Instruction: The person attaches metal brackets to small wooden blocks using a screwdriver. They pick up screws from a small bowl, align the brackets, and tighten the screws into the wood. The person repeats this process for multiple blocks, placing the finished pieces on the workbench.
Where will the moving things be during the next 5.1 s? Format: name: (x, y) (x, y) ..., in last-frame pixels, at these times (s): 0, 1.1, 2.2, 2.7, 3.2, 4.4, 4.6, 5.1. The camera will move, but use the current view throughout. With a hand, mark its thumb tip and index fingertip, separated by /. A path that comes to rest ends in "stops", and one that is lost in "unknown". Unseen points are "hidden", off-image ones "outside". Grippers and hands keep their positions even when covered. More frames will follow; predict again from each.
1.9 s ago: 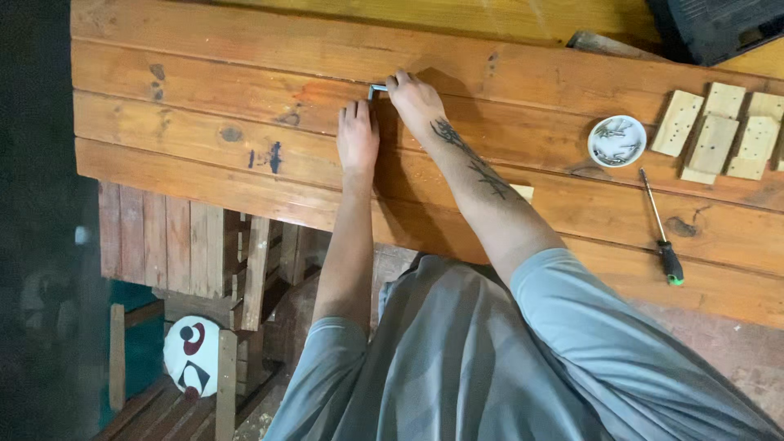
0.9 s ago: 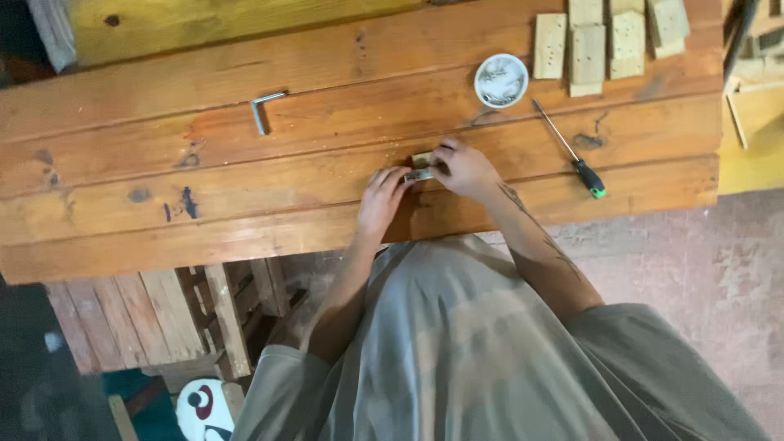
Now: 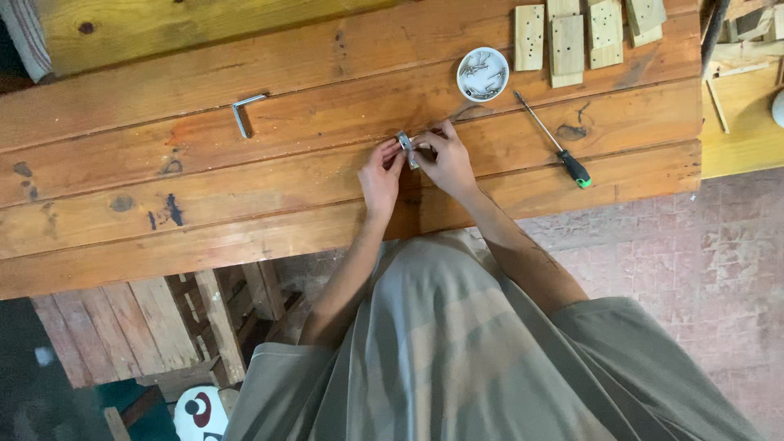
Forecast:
small metal screw: hidden hidden hidden hidden hidden (455, 123) (423, 149) (412, 156)
right hand: (415, 154)/(413, 145) (412, 152)/(412, 146) (412, 153)/(413, 147) (414, 151)/(414, 147) (461, 100)/(457, 94) (459, 111)/(456, 105) (427, 148)/(426, 145) (413, 162)/(411, 156)

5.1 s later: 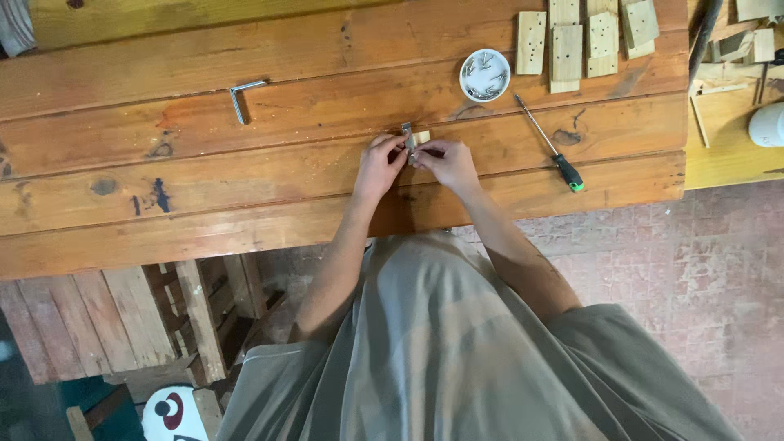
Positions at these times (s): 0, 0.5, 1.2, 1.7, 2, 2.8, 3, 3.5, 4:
screwdriver with black and green handle: (554, 152) (554, 152) (545, 159) (438, 143) (433, 146) (423, 136) (416, 138) (421, 120) (420, 130)
right hand: (415, 157)/(413, 151) (415, 155)/(415, 150) (542, 165)/(575, 146) (431, 142)/(448, 128) (425, 146)/(441, 126) (419, 140)/(428, 123) (401, 128)/(434, 107) (414, 138)/(420, 117) (427, 147)/(412, 128)

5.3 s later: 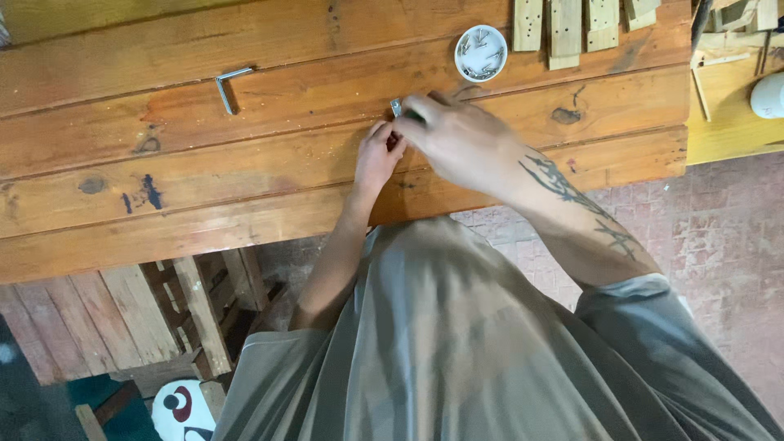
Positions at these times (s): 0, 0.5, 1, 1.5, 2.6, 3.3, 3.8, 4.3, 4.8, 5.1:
metal L-shaped bracket: (397, 109) (397, 114) (398, 113) (399, 114) (401, 113) (405, 119) stops
screwdriver with black and green handle: (413, 116) (417, 118) (425, 120) (421, 131) (482, 128) stops
small metal screw: hidden hidden hidden hidden hidden (492, 46) (423, 109) (403, 110) stops
left hand: (404, 138)/(401, 130) (402, 137)/(404, 130) (403, 138)/(404, 132) (401, 140)/(406, 130) (408, 137)/(405, 128) (419, 146)/(387, 84) (417, 144)/(396, 87) (414, 145)/(394, 88) (402, 129)/(388, 102) (400, 120)/(399, 109)
right hand: (419, 142)/(408, 121) (432, 146)/(418, 126) (420, 140)/(431, 119) (421, 151)/(425, 126) (485, 147)/(503, 144) (493, 50)/(493, 50) (421, 119)/(421, 105) (405, 115)/(402, 107) stops

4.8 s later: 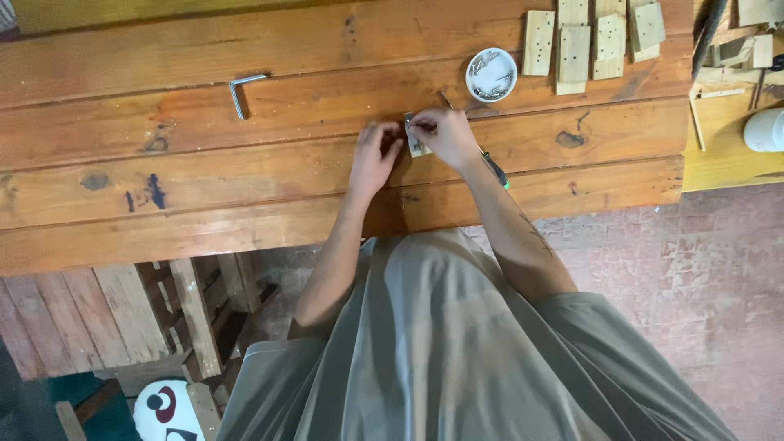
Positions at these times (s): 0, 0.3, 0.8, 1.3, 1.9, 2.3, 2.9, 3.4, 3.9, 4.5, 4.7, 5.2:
screwdriver with black and green handle: (483, 152) (483, 152) (482, 149) (468, 123) (433, 125) (432, 128) (432, 132) (424, 132) (423, 126) (430, 131) (425, 129) (423, 114)
left hand: (409, 145)/(397, 118) (407, 136)/(407, 126) (409, 130)/(409, 126) (408, 132)/(409, 128) (407, 132)/(407, 128) stops
right hand: (414, 129)/(411, 124) (412, 131)/(410, 126) (474, 177)/(497, 153) (470, 129)/(487, 111) (429, 129)/(445, 106) (428, 130)/(446, 111) (424, 131)/(444, 114) (431, 132)/(427, 102) (429, 125)/(426, 107) (432, 137)/(441, 126) (411, 110)/(459, 110) (408, 120)/(442, 109)

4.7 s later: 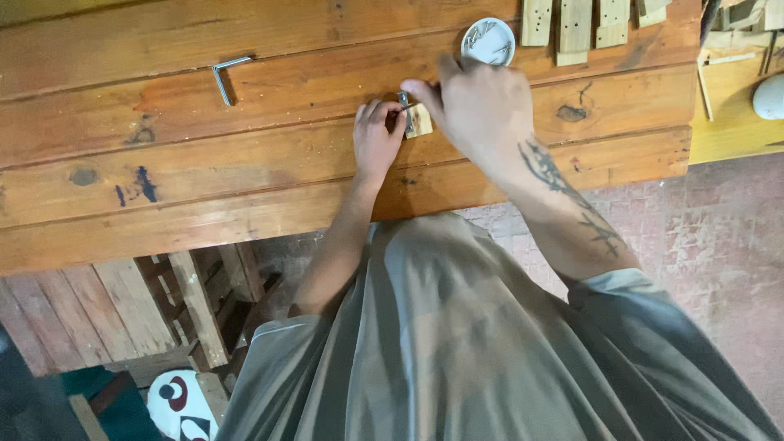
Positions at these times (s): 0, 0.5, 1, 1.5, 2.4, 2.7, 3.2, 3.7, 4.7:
screwdriver with black and green handle: (416, 104) (414, 88) (429, 95) (430, 99) (431, 103) (426, 107) (415, 101) (415, 68) (479, 109)
right hand: (402, 85)/(453, 83) (400, 96)/(435, 83) (427, 100)/(437, 82) (429, 102)/(441, 89) (429, 106)/(443, 94) (429, 114)/(433, 86) (408, 86)/(440, 64) (414, 92)/(417, 66) (489, 97)/(504, 111)

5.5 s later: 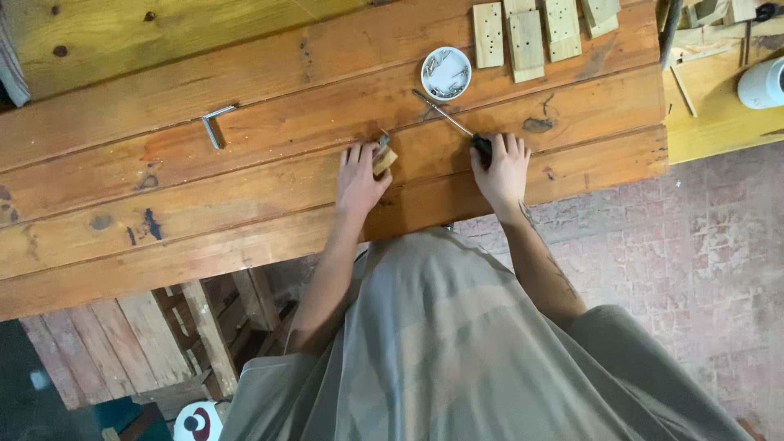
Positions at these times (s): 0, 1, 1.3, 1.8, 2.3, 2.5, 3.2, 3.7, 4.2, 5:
metal L-shaped bracket: (383, 145) (386, 172) (387, 172) (387, 172) (376, 172) (372, 164) (372, 141) stops
small square wooden block: (385, 160) (385, 183) (383, 184) (383, 184) (370, 186) (356, 182) (354, 146) (353, 128) (357, 124) (359, 123)
rectangular wooden block with drilled holes: (488, 34) (495, 30) (392, 130) (384, 147) (377, 148) (377, 148) (375, 151) (373, 159) stops
left hand: (387, 171)/(377, 149) (382, 183)/(372, 157) (351, 157)/(340, 141) (370, 178)/(356, 157) (373, 204)/(357, 177) (364, 200)/(348, 170) (365, 171)/(337, 152) (371, 157)/(357, 146) (371, 156)/(364, 136) (374, 155)/(367, 134)
right hand: (474, 154)/(487, 141) (492, 65)/(507, 49) (408, 145)/(415, 114) (403, 149)/(401, 129) (396, 166)/(394, 164) (388, 160)/(386, 156) (383, 141)/(383, 136) stops

